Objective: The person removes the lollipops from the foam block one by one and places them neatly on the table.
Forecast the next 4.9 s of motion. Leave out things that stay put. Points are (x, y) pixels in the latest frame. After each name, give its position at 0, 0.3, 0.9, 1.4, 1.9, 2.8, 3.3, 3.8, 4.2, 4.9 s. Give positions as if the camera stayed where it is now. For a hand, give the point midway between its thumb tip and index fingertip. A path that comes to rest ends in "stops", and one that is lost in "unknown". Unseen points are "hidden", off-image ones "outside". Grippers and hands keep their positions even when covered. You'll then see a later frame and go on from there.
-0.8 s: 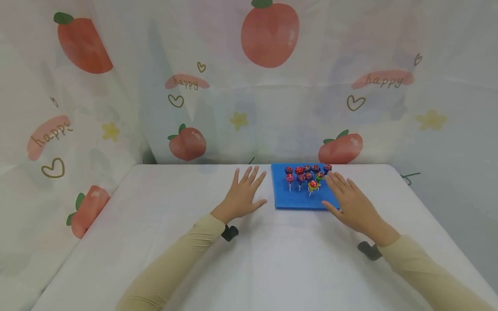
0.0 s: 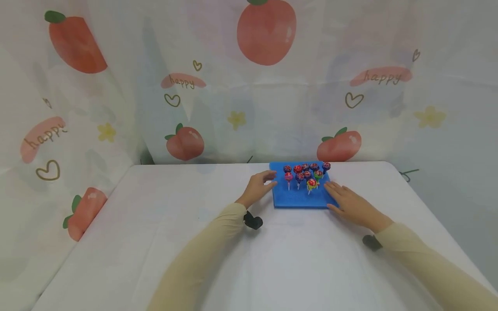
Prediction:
pink lollipop: (289, 179) (289, 179) (289, 179) (289, 178) (289, 179) (285, 173) (275, 170) (254, 173) (245, 181) (244, 184)
left hand: (285, 177) (288, 177) (295, 180) (295, 179) (297, 179) (295, 177) (284, 173) (264, 176) (255, 184) (253, 187)

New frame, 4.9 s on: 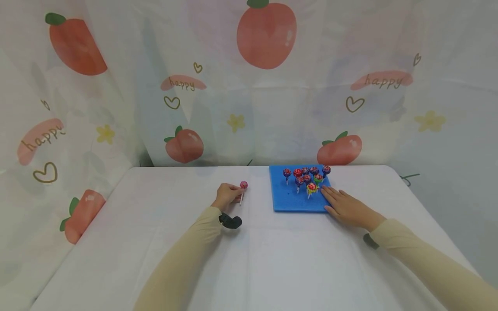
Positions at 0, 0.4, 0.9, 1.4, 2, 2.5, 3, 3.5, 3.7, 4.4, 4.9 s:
left hand: (252, 190) (252, 191) (248, 192) (248, 194) (248, 192) (246, 195) (248, 196) (245, 193) (244, 192) (252, 182) (271, 179)

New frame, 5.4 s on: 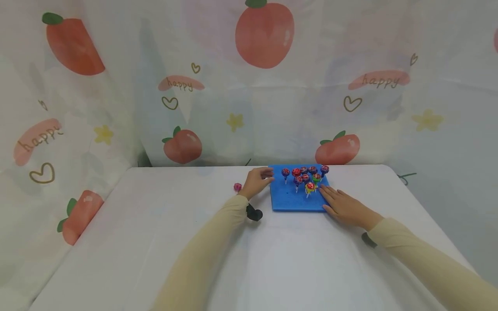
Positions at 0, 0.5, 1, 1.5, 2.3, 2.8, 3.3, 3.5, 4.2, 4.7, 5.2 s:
dark purple lollipop: (286, 174) (286, 174) (286, 174) (285, 174) (283, 171) (279, 171) (271, 171) (268, 172) (251, 173) (237, 176) (227, 181)
left hand: (282, 174) (289, 174) (293, 175) (294, 177) (294, 173) (289, 173) (281, 175) (278, 175) (261, 177) (246, 180) (236, 185)

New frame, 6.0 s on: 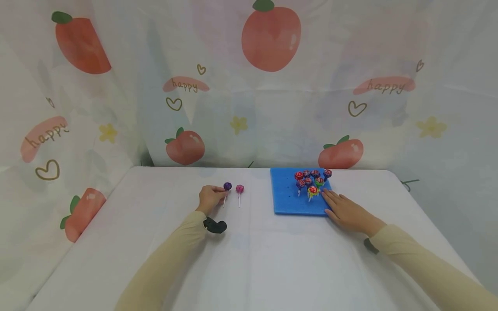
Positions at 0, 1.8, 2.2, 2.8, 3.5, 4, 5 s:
left hand: (236, 192) (237, 194) (237, 194) (235, 194) (238, 184) (257, 181) (292, 183)

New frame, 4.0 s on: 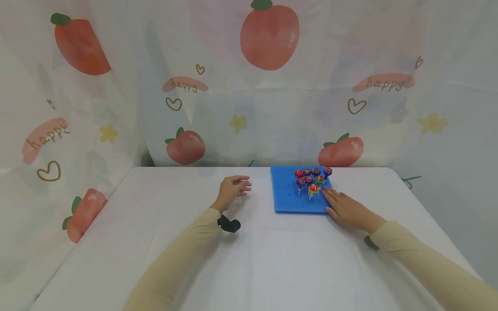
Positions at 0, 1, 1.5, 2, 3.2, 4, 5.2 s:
purple lollipop: (300, 182) (300, 182) (300, 182) (300, 182) (301, 185) (296, 182) (283, 181)
left hand: (258, 180) (292, 182) (303, 185) (308, 187) (309, 189) (307, 185) (292, 184)

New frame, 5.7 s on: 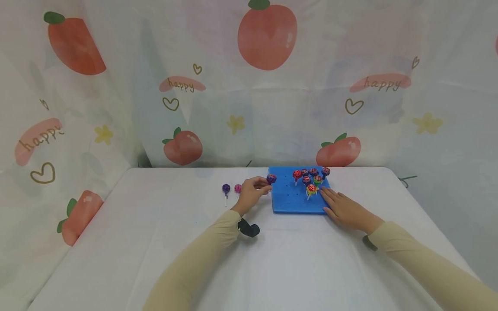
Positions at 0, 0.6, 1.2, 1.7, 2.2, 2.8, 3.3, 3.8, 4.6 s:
purple lollipop: (271, 181) (257, 182) (241, 180) (228, 179) (219, 182) (215, 186) stops
left hand: (280, 185) (266, 186) (252, 185) (238, 184) (229, 186) (224, 190) (223, 193) stops

